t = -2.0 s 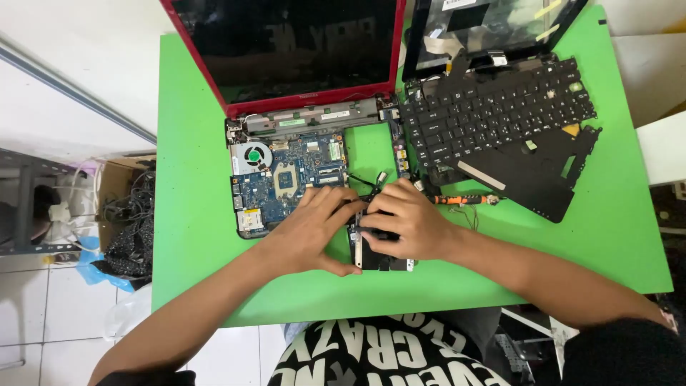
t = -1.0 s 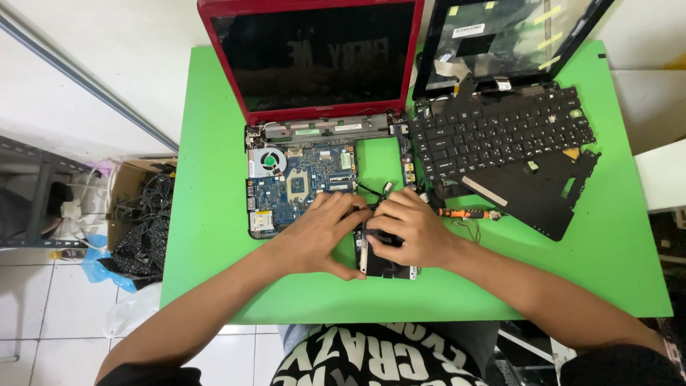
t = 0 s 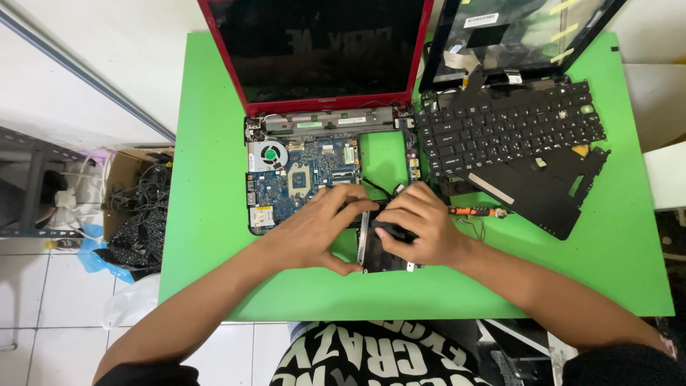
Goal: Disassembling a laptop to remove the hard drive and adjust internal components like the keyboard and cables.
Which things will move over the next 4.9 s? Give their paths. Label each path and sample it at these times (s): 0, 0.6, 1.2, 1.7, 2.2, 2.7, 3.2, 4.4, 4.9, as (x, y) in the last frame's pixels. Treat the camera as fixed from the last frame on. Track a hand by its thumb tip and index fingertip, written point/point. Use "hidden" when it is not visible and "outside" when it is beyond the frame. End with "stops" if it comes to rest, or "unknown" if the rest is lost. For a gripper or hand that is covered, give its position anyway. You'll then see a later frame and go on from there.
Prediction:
metal hard drive caddy with black film: (386, 243) (370, 198) (364, 192) (360, 186) (366, 195) (375, 188) (367, 179) (354, 182) (365, 196)
small black brush: (394, 231) (403, 222) (412, 215) (412, 219) (413, 218) (422, 213) (416, 216) (422, 206) (422, 204)
left hand: (360, 272)/(373, 208) (341, 196)/(342, 157) (330, 214)/(329, 220) (338, 208)/(331, 218) (342, 205)/(339, 211) (338, 200)/(344, 203) (364, 225)/(351, 170) (353, 221)/(355, 208) (361, 232)/(367, 221)
right hand: (378, 227)/(377, 221) (386, 218)/(387, 212) (391, 209)/(394, 202) (397, 211)/(398, 208) (390, 212)/(394, 203) (403, 205)/(408, 201) (399, 209)/(402, 205) (407, 194)/(410, 190) (402, 200)/(410, 171)

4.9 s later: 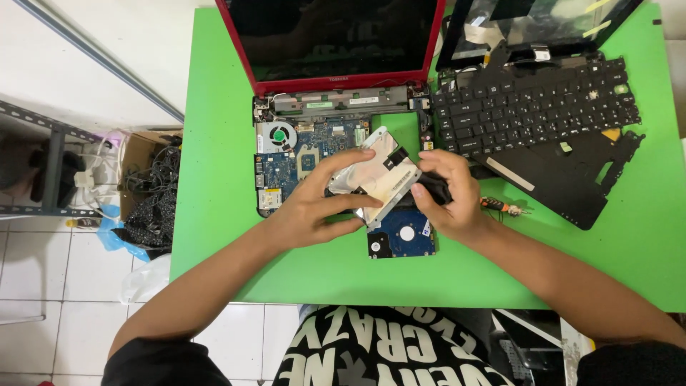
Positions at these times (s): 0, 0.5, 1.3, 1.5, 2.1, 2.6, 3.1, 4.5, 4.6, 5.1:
metal hard drive caddy with black film: (375, 179) (302, 193) (322, 246) (319, 254) (320, 252) (325, 251) stops
2.5-inch hard drive with blue circuit board: (401, 234) (401, 234) (401, 234) (401, 234) (401, 234) (401, 234) (401, 234) (404, 189) (400, 190) (396, 186)
small black brush: (435, 189) (428, 192) (430, 192) (429, 192) (429, 193) (435, 185) (419, 209) hidden hidden hidden
left hand: (370, 216)/(377, 204) (336, 201)/(318, 195) (339, 247)/(344, 222) (336, 245)/(326, 231) (333, 239)/(314, 218) (334, 250)/(318, 218) (334, 239)/(319, 224) (411, 194)/(418, 150) (402, 193)/(405, 129) (415, 217)/(393, 136)
right hand: (414, 184)/(423, 154) (415, 183)/(406, 176) (414, 181)/(403, 177) (413, 181)/(402, 175) (411, 181)/(399, 178) (419, 172)/(411, 172) (401, 201)/(405, 201) (419, 218)/(423, 202) (413, 217)/(415, 199) (405, 209)/(405, 205)

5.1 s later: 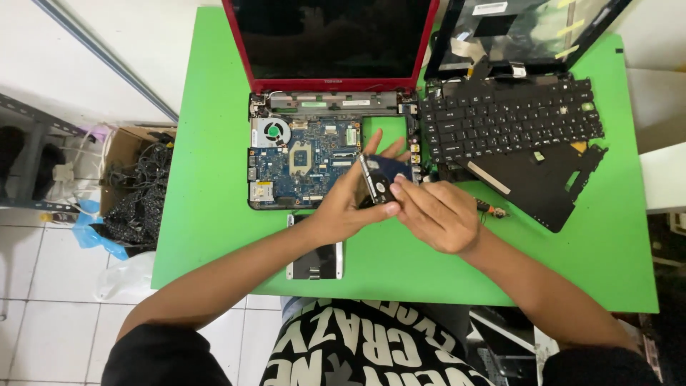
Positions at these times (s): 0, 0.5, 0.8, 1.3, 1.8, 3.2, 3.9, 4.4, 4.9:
2.5-inch hard drive with blue circuit board: (386, 179) (392, 156) (390, 157) (393, 156) (393, 166) (390, 199) (397, 203) stops
small black brush: hidden (430, 172) (410, 172) (401, 175) (402, 164) (386, 208) (395, 183) (395, 185) (389, 217)
left hand: (402, 209)/(384, 132) (379, 170)/(384, 138) (380, 174)/(388, 146) (380, 179)/(388, 149) (388, 185)/(398, 154) (376, 229)/(374, 175) (377, 230)/(373, 173) (376, 232)/(371, 175) (374, 228)/(366, 177)
right hand: (394, 197)/(394, 194) (408, 169)/(401, 158) (388, 159)/(386, 148) (383, 159)/(379, 154) (396, 155)/(395, 146) (367, 209)/(367, 201) (381, 178)/(381, 166) (381, 180)/(380, 170) (373, 217)/(375, 210)

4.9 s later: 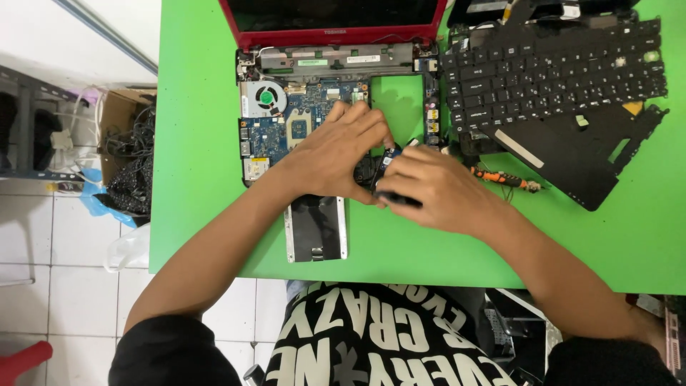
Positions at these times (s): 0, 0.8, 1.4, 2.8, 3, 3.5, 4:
small black brush: (399, 198) (396, 212) (411, 167) (425, 177) (431, 165) (419, 204) (439, 160)
left hand: (382, 211)/(373, 154) (377, 203)/(376, 154) (387, 208)/(405, 131) (387, 203)/(394, 147) stops
right hand: (381, 199)/(383, 190) (381, 211)/(383, 204) (397, 162)/(395, 152) (404, 173)/(403, 166) (412, 158)/(413, 150) (400, 204)/(403, 198) (417, 151)/(412, 145)

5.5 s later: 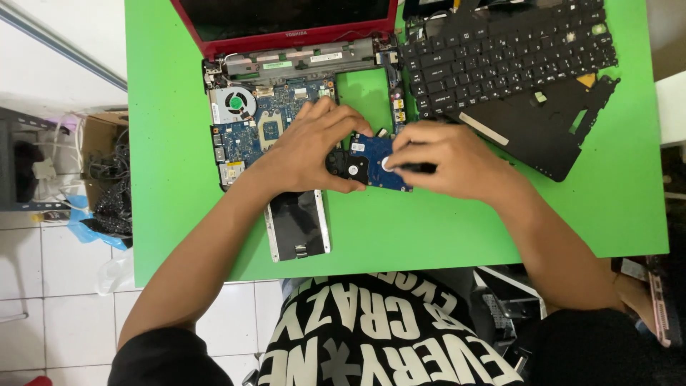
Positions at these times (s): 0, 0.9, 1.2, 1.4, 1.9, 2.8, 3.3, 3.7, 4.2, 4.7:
2.5-inch hard drive with blue circuit board: (381, 163) (381, 164) (382, 164) (381, 164) (381, 164) (380, 164) (383, 159) (371, 143) (357, 147) (361, 153)
small black brush: (416, 167) (426, 162) (430, 168) (424, 160) (419, 185) (432, 155) (445, 128) (439, 130) (433, 132) (421, 141)
left hand: (366, 193)/(367, 138) (366, 191)/(369, 136) (363, 188)/(371, 137) (368, 188)/(384, 140) (368, 189)/(382, 148) (365, 189)/(384, 157) (378, 180)/(381, 161) (349, 135)/(361, 132) (356, 132)/(366, 112) (370, 165)/(372, 120)
right hand: (397, 170)/(393, 168) (406, 163)/(405, 160) (410, 148)/(394, 144) (407, 172)/(399, 145) (406, 193)/(393, 191) (419, 162)/(417, 156) (432, 122)/(428, 112) (425, 122)/(421, 108) (412, 133)/(425, 119) (405, 138)/(405, 126)

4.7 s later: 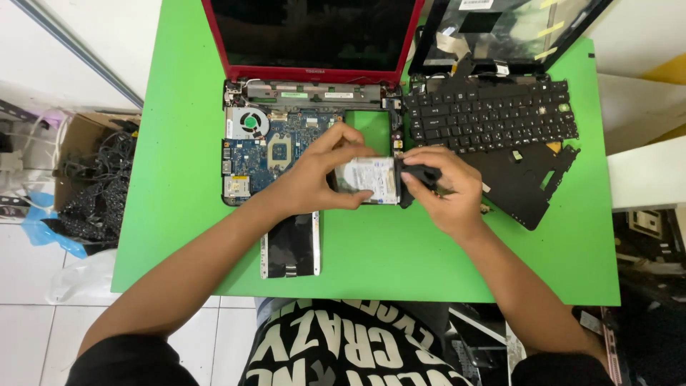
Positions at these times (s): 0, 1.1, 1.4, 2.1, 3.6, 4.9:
2.5-inch hard drive with blue circuit board: (364, 180) (361, 182) (359, 180) (360, 182) (368, 220) (368, 228)
small black brush: (419, 176) (412, 178) (411, 205) (407, 206) (411, 207) (392, 244)
left hand: (371, 192)/(378, 152) (368, 206)/(376, 158) (367, 204)/(376, 157) (365, 208)/(375, 159) (372, 248)/(390, 184) (358, 244)/(371, 192)
right hand: (405, 172)/(407, 161) (398, 169)/(392, 164) (395, 203)/(391, 197) (393, 210)/(390, 200) (402, 215)/(395, 202) (386, 249)/(375, 244)

